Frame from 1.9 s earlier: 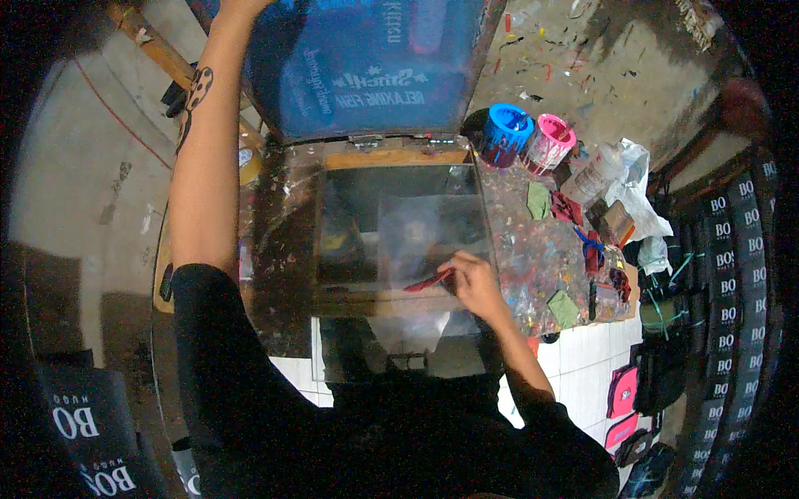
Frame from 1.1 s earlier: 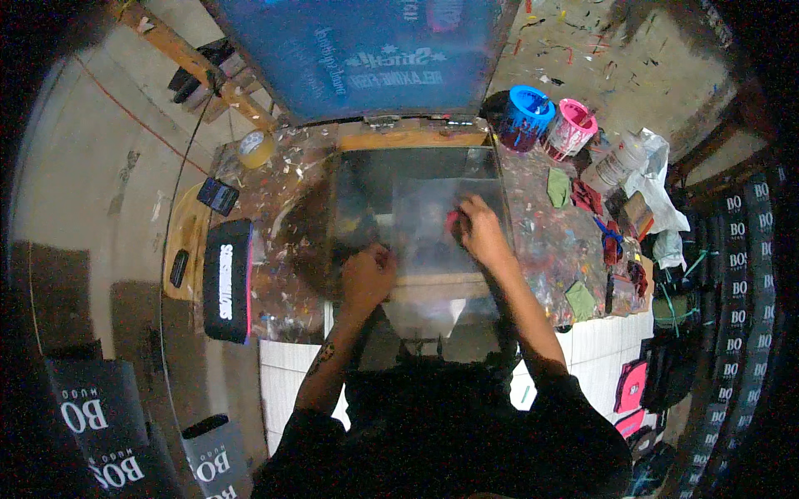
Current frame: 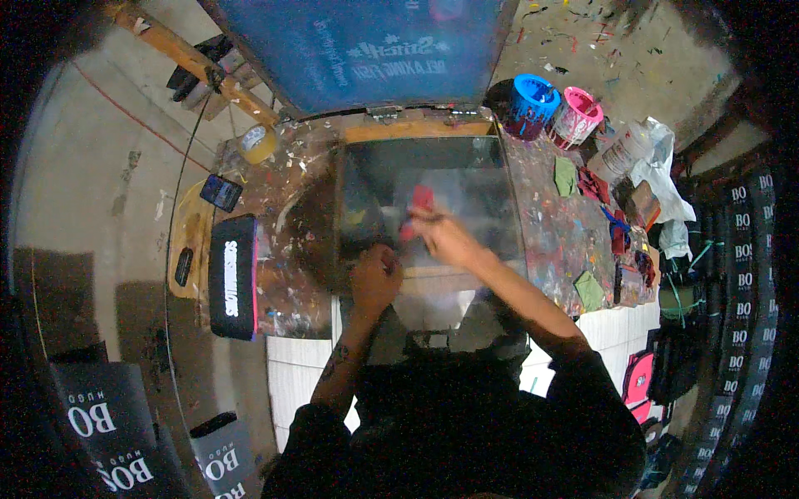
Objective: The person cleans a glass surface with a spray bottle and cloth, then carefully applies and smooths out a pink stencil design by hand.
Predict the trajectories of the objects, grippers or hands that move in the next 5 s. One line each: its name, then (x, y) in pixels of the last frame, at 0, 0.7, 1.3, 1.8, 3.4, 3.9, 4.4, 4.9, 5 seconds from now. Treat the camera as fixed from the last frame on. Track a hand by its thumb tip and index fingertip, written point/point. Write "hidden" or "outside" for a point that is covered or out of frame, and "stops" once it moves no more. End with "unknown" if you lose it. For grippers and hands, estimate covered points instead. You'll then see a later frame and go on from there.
small red cloth: (418, 210) (417, 283) (422, 312) (477, 277) (558, 212) stops
clear plastic bottle: (621, 152) (621, 152) (621, 152) (621, 152) (524, 272) (523, 257) (629, 151) (626, 150) (622, 150)
right hand: (428, 235)/(409, 223) (436, 298)/(419, 288) (441, 310)/(432, 303) (468, 308)/(461, 288) (511, 295)/(515, 254) (509, 279)/(517, 236) (639, 125)/(645, 124) (617, 162)/(643, 174) (578, 197)/(603, 220)

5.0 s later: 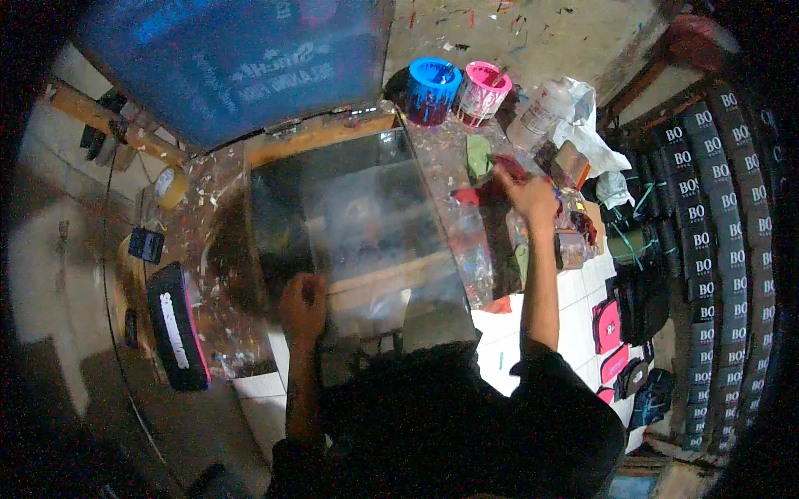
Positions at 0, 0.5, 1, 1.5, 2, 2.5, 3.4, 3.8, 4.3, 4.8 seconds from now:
small red cloth: (469, 196) (421, 225) (373, 250) (384, 203) (383, 279) (363, 170) (371, 170) (395, 182) (391, 281) (442, 271)
right hand: (499, 172)/(531, 189) (422, 244)/(418, 215) (371, 279)/(371, 250) (374, 254)/(375, 228) (385, 329)/(386, 292) (351, 209)/(352, 186) (356, 208)/(356, 191) (384, 225)/(387, 212) (407, 302)/(402, 278) (411, 321)/(418, 293)

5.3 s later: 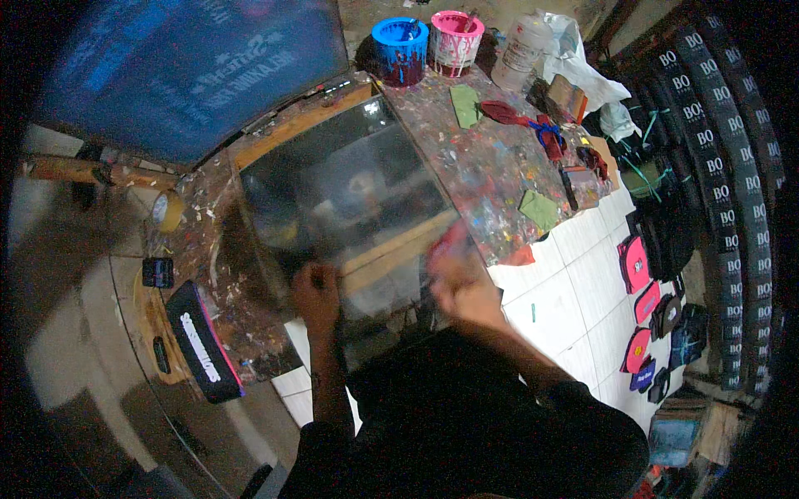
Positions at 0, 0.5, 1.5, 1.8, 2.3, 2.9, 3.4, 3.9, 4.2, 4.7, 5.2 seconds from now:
small red cloth: (447, 247) (441, 264) (376, 228) (358, 194) (395, 199) (431, 217) (540, 128) (525, 130) stops
red cloth with blue strip: (548, 136) (548, 136) (548, 136) (548, 136) (548, 136) (548, 136) (570, 134) (592, 132) (539, 128) (427, 151) (368, 209)
left hand: (329, 267)/(323, 273) (330, 262)/(324, 264) (334, 257)/(328, 262) (338, 258)/(333, 266) (334, 261)/(328, 266) (330, 258)/(321, 263) (311, 261)/(310, 266) (318, 263)/(315, 268) (328, 269)/(323, 272) (345, 271)/(338, 272) (338, 268)/(325, 267)
right hand: (436, 289)/(444, 260) (454, 269)/(449, 261) (396, 235)/(388, 227) (385, 205)/(378, 194) (401, 241)/(386, 212) (454, 230)/(439, 213) (542, 129)/(548, 119) (606, 110)/(606, 116) (563, 90)/(564, 94) (396, 205)/(396, 179) (397, 258)/(381, 243)

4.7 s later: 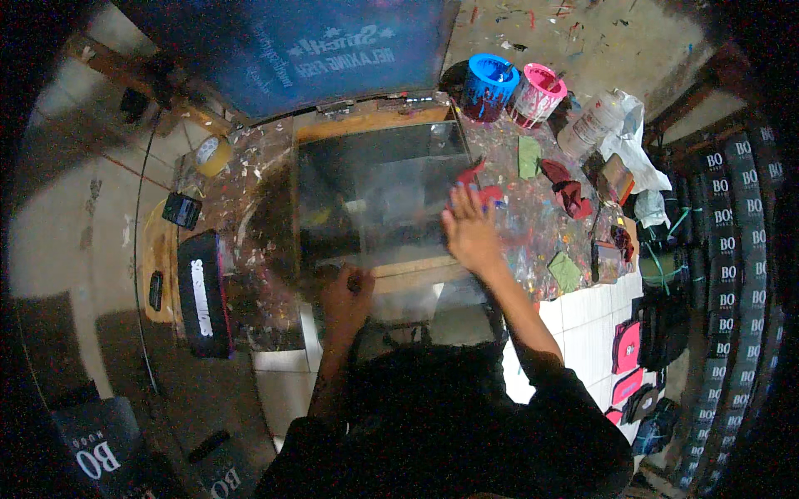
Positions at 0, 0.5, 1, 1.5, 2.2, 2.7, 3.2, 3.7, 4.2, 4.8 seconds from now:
blue screen-printing frame: (300, 50) (300, 50) outside outside (354, 213) (371, 251) (368, 250) (361, 257) stops
small red cloth: (572, 198) (572, 198) (572, 198) (607, 182) (603, 198) (600, 209) stops
red cloth with blue strip: (481, 187) (409, 223) (604, 166) (615, 171) (614, 225) stops
dark maroon rag: (554, 172) (554, 172) (554, 172) (599, 172) (593, 174) stops
right hand: (438, 228)/(443, 204) (422, 277)/(411, 258) (580, 194)/(590, 165) (598, 189)/(602, 176) (550, 172)/(559, 160) (512, 145)/(526, 139) (518, 142)/(529, 134) (521, 147)/(532, 153) (525, 144)/(533, 146) (558, 261)/(571, 240)

